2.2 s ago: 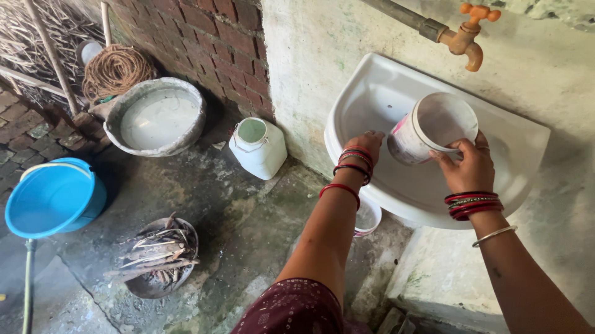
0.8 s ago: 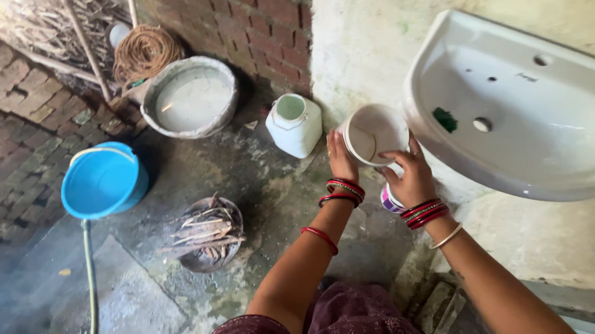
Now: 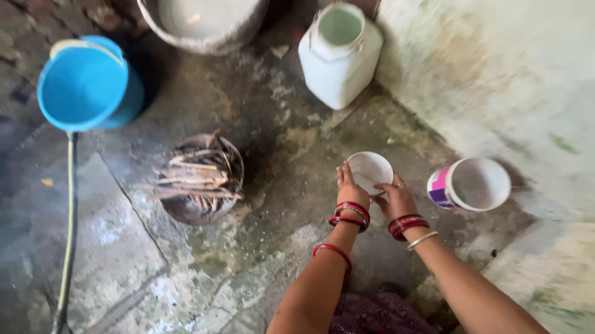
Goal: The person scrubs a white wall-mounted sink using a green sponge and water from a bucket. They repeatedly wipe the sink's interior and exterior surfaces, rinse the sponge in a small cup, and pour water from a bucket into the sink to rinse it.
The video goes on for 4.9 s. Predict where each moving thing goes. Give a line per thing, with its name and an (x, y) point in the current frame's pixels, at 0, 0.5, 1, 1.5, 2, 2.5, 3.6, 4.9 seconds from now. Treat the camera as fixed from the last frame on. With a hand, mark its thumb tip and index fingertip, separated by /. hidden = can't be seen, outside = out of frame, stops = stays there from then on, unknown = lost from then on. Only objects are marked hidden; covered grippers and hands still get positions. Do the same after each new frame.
small white plastic cup with pink label: (368, 173) (375, 149) (350, 200) stops
green scrubbing sponge: (453, 115) (453, 115) (453, 115) (453, 115) (453, 115) (474, 115) (504, 149) (522, 117)
left hand: (363, 194)/(343, 162) (365, 169)/(351, 137) (386, 172)/(381, 149) (395, 168)/(394, 144) (451, 120)/(466, 81) (464, 123)/(470, 103) (467, 126)/(455, 115) (470, 125)/(452, 115)
right hand: (374, 199)/(375, 186) (392, 181)/(383, 157) (384, 180)/(383, 157) (397, 178)/(394, 156) (450, 125)/(457, 94) (487, 128)/(481, 113) (504, 158)/(498, 144) (523, 107)/(512, 106)

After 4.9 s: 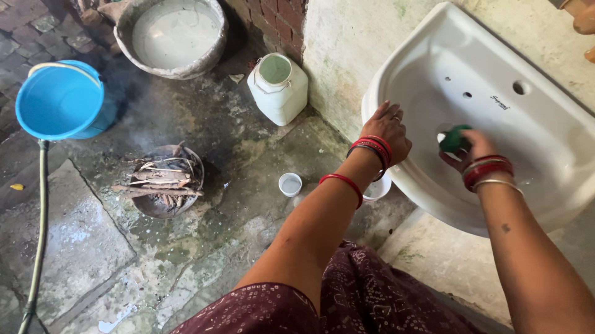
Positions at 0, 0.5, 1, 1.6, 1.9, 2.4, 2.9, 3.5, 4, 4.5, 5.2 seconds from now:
green scrubbing sponge: (455, 140) (467, 133) (479, 126) (430, 133) (430, 138) (429, 133) (446, 141) (423, 147) (408, 152) (428, 150) (412, 92)
left hand: (407, 138)/(397, 126) (407, 138)/(397, 128) (406, 138)/(395, 130) (428, 138)/(420, 129) (423, 141)/(418, 134) (416, 129)/(422, 118) (410, 124)/(418, 113) (394, 130)/(394, 119) (392, 129)/(384, 125) (391, 128)/(385, 124) (390, 127)/(404, 103)
right hand: (460, 131)/(453, 128) (492, 95)/(479, 121) (477, 117)/(479, 111) (435, 129)/(434, 124) (438, 137)/(442, 139) (447, 137)/(452, 142) (465, 133)/(461, 134) (396, 146)/(395, 144) (416, 163)/(417, 166) (434, 167)/(442, 152) (408, 96)/(416, 86)

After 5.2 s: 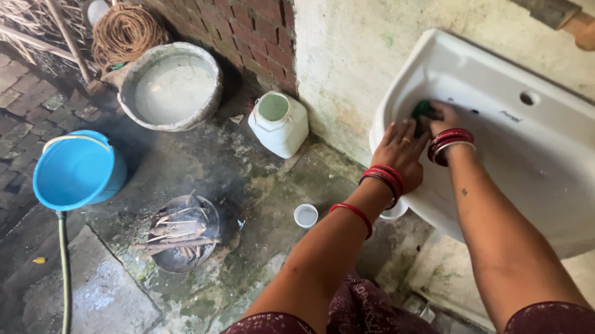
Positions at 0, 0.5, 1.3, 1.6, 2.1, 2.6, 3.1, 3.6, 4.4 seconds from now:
green scrubbing sponge: (425, 112) (503, 194) (482, 192) (437, 176) (426, 174) (426, 190) (466, 221) (430, 170) (463, 66)
left hand: (414, 161)/(423, 133) (420, 163)/(420, 135) (420, 162)/(420, 133) (419, 163)/(416, 136) (417, 161)/(422, 135) (414, 155)/(423, 128) (420, 153)/(416, 137) (414, 157)/(404, 139) (418, 166)/(404, 145)
right hand: (422, 117)/(428, 106) (492, 199)/(487, 187) (490, 202)/(490, 193) (446, 181)/(441, 171) (422, 162)/(419, 155) (425, 200)/(421, 187) (467, 240)/(463, 234) (424, 166)/(420, 158) (442, 100)/(447, 77)

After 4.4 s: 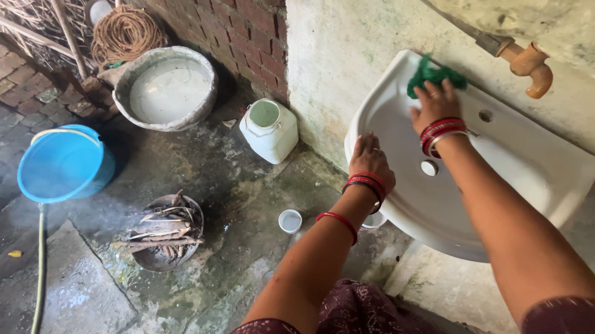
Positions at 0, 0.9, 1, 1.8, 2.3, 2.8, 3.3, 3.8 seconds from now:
green scrubbing sponge: (433, 78) (561, 146) (564, 159) (479, 179) (436, 184) (416, 182) (393, 120) (395, 139)
left hand: (386, 167)/(376, 147) (385, 160)/(374, 150) (384, 160)/(375, 150) (383, 161)/(374, 152) (385, 163)/(375, 153) (387, 163)/(376, 151) (386, 164)/(385, 131) (390, 162)/(384, 129)
right hand: (414, 108)/(419, 88) (540, 164)/(542, 140) (534, 173)/(536, 152) (479, 192)/(474, 178) (435, 192)/(430, 177) (416, 187)/(412, 175) (390, 127)/(398, 116) (392, 143)/(389, 135)

